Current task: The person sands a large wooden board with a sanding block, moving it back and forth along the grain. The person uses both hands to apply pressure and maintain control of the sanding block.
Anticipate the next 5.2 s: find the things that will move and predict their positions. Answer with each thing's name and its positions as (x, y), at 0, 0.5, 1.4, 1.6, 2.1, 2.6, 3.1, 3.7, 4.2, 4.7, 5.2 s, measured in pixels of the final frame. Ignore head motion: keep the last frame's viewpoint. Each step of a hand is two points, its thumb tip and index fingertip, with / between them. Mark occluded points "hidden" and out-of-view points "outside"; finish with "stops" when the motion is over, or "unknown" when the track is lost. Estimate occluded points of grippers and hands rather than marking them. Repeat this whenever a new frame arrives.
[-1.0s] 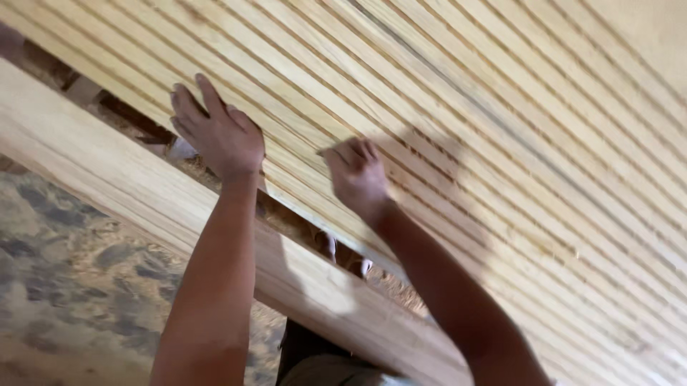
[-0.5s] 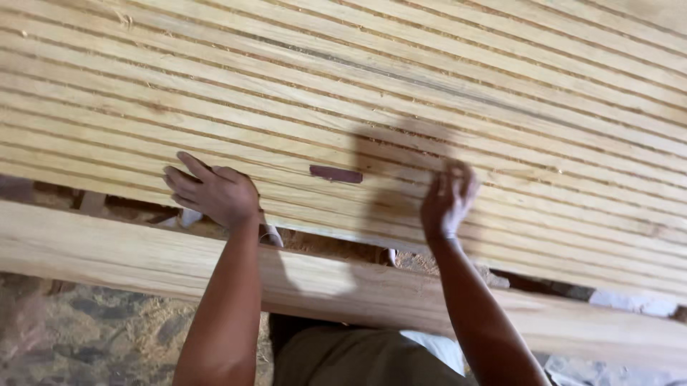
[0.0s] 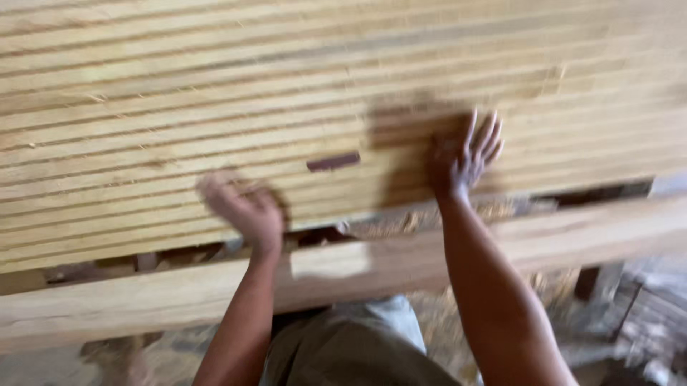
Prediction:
small dark reddish-brown sanding block: (333, 162) (321, 175) (300, 187) (315, 186) (322, 188) (323, 187) (323, 185) (300, 191) (316, 188) (304, 188) (308, 186)
left hand: (249, 178)/(218, 168) (324, 177)/(325, 176) (309, 187)/(307, 187) (315, 187)/(316, 188) (326, 187)/(325, 189) (331, 183)/(329, 189) (329, 184)/(328, 188) (311, 191)/(309, 192) (327, 188)/(326, 189) (314, 192)/(313, 194) (314, 188)/(314, 190)
right hand: (435, 132)/(477, 107) (437, 137)/(471, 118) (442, 146)/(475, 130) (441, 146)/(474, 132) (442, 149)/(475, 132) (445, 149)/(479, 132) (446, 147)/(479, 132) (449, 152)/(481, 137) (451, 148)/(484, 136) stops

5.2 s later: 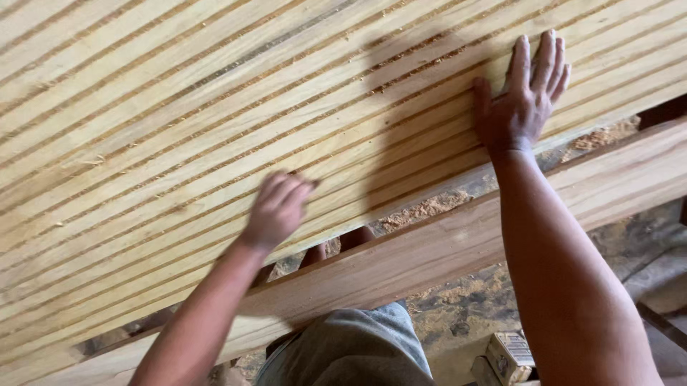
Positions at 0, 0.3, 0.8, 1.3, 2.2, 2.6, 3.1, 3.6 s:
small dark reddish-brown sanding block: (299, 186) (337, 168) (293, 192) (260, 203) (270, 197) (270, 201) (279, 198) (333, 172)
left hand: (305, 187)/(307, 189) (339, 169)/(344, 171) (300, 191)/(305, 194) (269, 210)/(264, 205) (287, 193)/(285, 195) (283, 198)/(280, 199) (288, 203)/(285, 204) (335, 173)/(333, 178)
right hand: (481, 79)/(526, 39) (479, 78)/(526, 39) (476, 87)/(513, 46) (479, 87)/(521, 49) (479, 83)/(529, 43) (485, 83)/(530, 44) (480, 88)/(524, 50) (476, 90)/(522, 50)

